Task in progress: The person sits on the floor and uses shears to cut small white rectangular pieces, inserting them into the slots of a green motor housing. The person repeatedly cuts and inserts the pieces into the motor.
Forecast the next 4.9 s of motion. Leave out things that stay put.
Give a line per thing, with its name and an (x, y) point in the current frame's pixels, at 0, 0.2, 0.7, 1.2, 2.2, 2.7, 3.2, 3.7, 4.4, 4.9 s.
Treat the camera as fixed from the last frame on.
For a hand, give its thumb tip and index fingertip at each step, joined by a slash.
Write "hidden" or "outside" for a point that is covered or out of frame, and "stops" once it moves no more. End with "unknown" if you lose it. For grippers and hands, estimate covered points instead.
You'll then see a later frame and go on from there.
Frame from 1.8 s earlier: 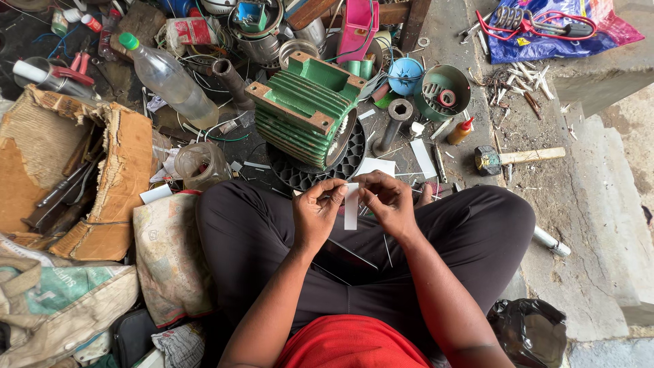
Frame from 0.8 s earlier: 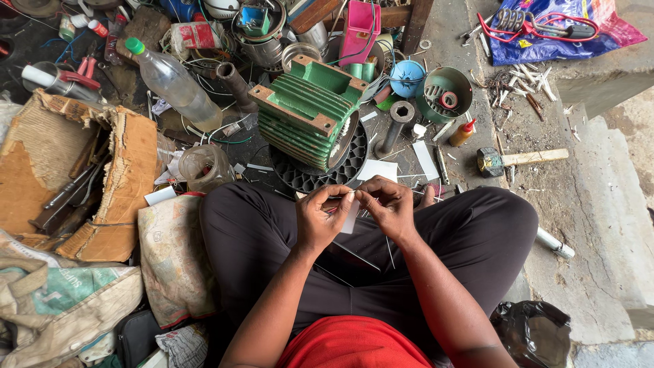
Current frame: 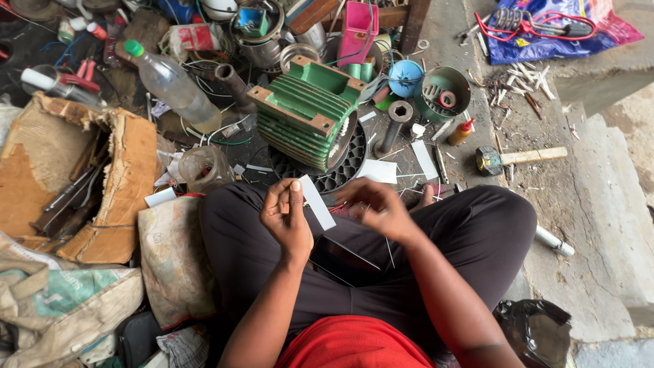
white rectangular insulation strip: (317, 202) (314, 204) (344, 220) (342, 221) (349, 217) (357, 214) (360, 215) (360, 217) stops
left hand: (296, 187)/(298, 184) (292, 193)/(292, 192) (348, 206)/(344, 192) (344, 195)/(345, 190) (350, 196)/(348, 189) (349, 195)/(352, 187) (349, 196)/(353, 190) (356, 198)/(353, 190) stops
right hand: (354, 210)/(350, 195) (333, 214)/(332, 208) (353, 201)/(358, 192) (353, 201)/(351, 194) (358, 200)/(362, 196) (361, 193)/(363, 192) (363, 193)/(364, 195) stops

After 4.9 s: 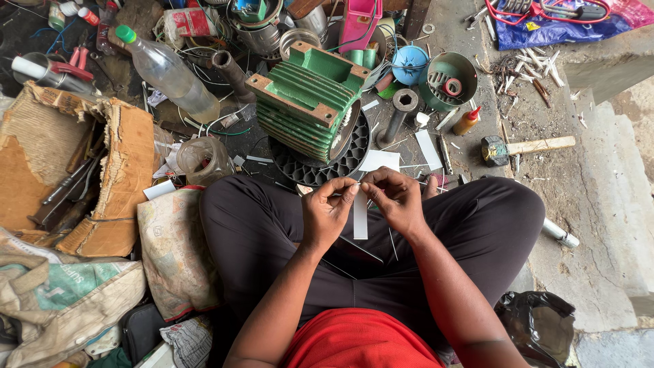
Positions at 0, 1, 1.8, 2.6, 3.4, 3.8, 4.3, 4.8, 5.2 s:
white rectangular insulation strip: (360, 213) (356, 210) (358, 210) (344, 200) (361, 221) (373, 204) (350, 188) (341, 187) (336, 190)
left hand: (355, 188)/(355, 183) (353, 187)/(355, 184) (355, 189)/(355, 186) (328, 182)/(329, 181) (349, 193)/(343, 188) (323, 183)/(319, 178) (343, 188)/(345, 183) (338, 189)/(336, 184) (333, 192)/(333, 189)
right hand: (365, 188)/(365, 185) (363, 187)/(367, 186) (362, 189)/(365, 187) (366, 191)/(362, 178) (355, 196)/(354, 189) (378, 184)/(380, 181) (347, 192)/(350, 190) (350, 197)/(346, 178) (348, 204)/(340, 185)

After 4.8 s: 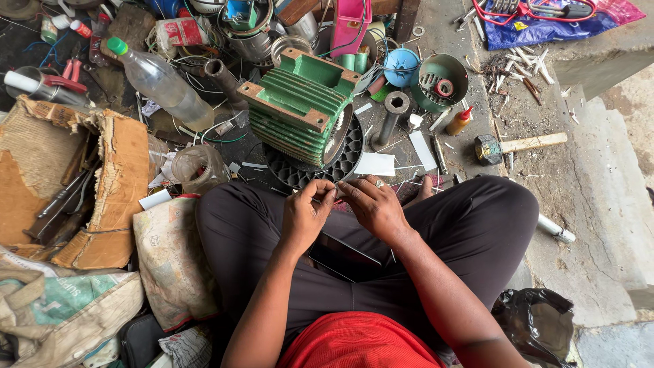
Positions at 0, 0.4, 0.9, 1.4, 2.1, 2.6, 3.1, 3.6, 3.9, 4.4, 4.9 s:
white rectangular insulation strip: (337, 190) (332, 193) (340, 183) (341, 134) (333, 138) (334, 138) (342, 142) (340, 142) stops
left hand: (334, 192)/(332, 187) (330, 195)/(330, 192) (335, 186)/(331, 183) (337, 80)/(326, 62) (323, 120)/(315, 89) (327, 121)/(316, 91) stops
right hand: (346, 199)/(342, 181) (344, 207)/(335, 188) (349, 189)/(344, 175) (343, 137)/(343, 130) (340, 149)/(333, 138) (340, 152)/(334, 139) (348, 153)/(348, 148) (346, 153)/(347, 147) (336, 148)/(336, 142) (343, 151)/(345, 149) (340, 150)/(342, 146)

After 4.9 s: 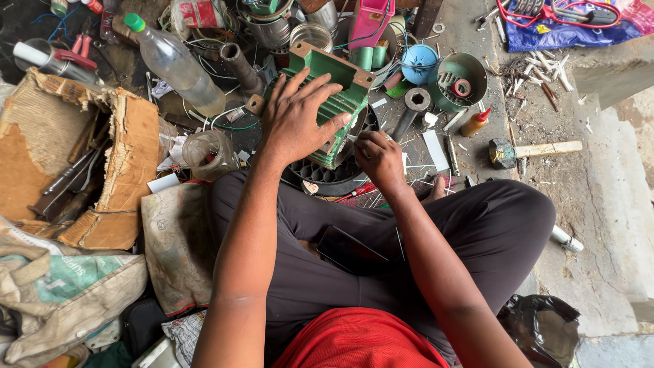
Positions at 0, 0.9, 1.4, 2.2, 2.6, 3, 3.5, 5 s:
green finned motor housing: (314, 105) (314, 105) (313, 106) (315, 104) (323, 111) (340, 117) (338, 108) (324, 97)
left hand: (348, 119)/(337, 88) (349, 119)/(339, 89) (349, 119)/(337, 89) (354, 97)/(334, 88) (385, 64)/(326, 79) (345, 80)/(308, 65) (326, 65)/(314, 92) (352, 93)/(333, 69)
right hand: (355, 147)/(358, 144) (352, 141)/(354, 136) (352, 141)/(353, 134) (359, 142)/(355, 131) (339, 152)/(360, 127) (361, 142)/(369, 110) (379, 102)/(369, 82) (323, 172)/(324, 164)

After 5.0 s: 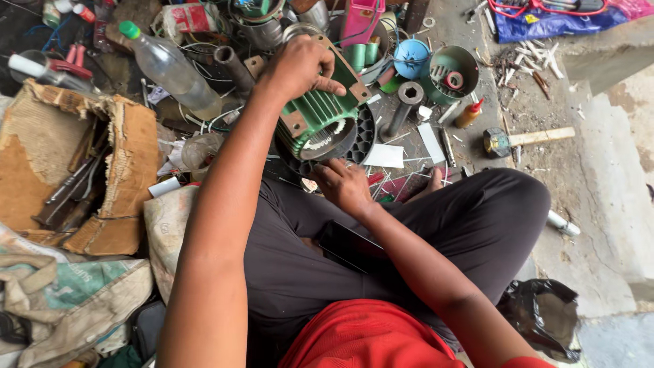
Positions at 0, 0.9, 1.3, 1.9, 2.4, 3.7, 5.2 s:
green finned motor housing: (314, 102) (322, 97) (322, 97) (305, 98) (297, 109) (306, 101) (302, 103)
left hand: (341, 98)/(321, 75) (322, 52)/(307, 58) (321, 53)/(307, 59) (307, 77)/(280, 41) (258, 98)/(234, 81) (298, 43)/(275, 60) (237, 99)/(256, 100)
right hand: (315, 177)/(315, 169) (332, 157)/(328, 140) (333, 157)/(328, 139) (344, 128)/(352, 107) (343, 112)/(328, 91) (350, 99)/(354, 90) (340, 119)/(339, 78)

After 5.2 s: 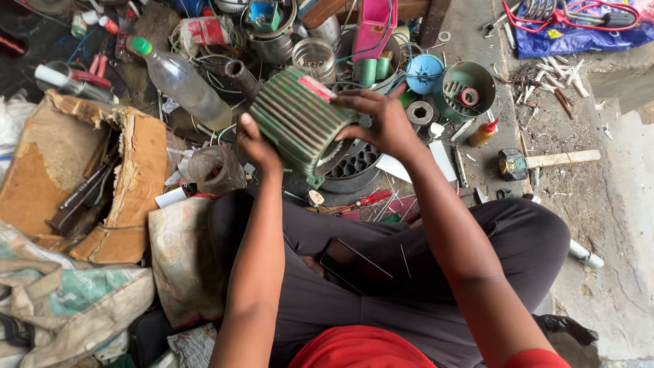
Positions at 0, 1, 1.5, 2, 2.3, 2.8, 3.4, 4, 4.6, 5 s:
green finned motor housing: (304, 123) (316, 113) (313, 110) (310, 118) (304, 120) (292, 96) (291, 66) (297, 62) (295, 92) (305, 98)
left hand: (241, 118)/(261, 118) (246, 86)/(258, 92) (240, 103)/(270, 102) (253, 76)/(276, 100) (252, 74)/(264, 77) (288, 123)/(287, 58) (275, 62)/(272, 13) (273, 41)/(276, 10) (309, 119)/(293, 63) (308, 130)/(292, 73)
right hand: (340, 140)/(338, 100) (372, 107)/(373, 106) (368, 112)/(366, 103) (357, 145)/(369, 129) (340, 137)/(333, 110) (319, 102)/(321, 70) (291, 17)/(298, 22) outside/(308, 23) (324, 73)/(313, 62) (382, 127)/(385, 127)

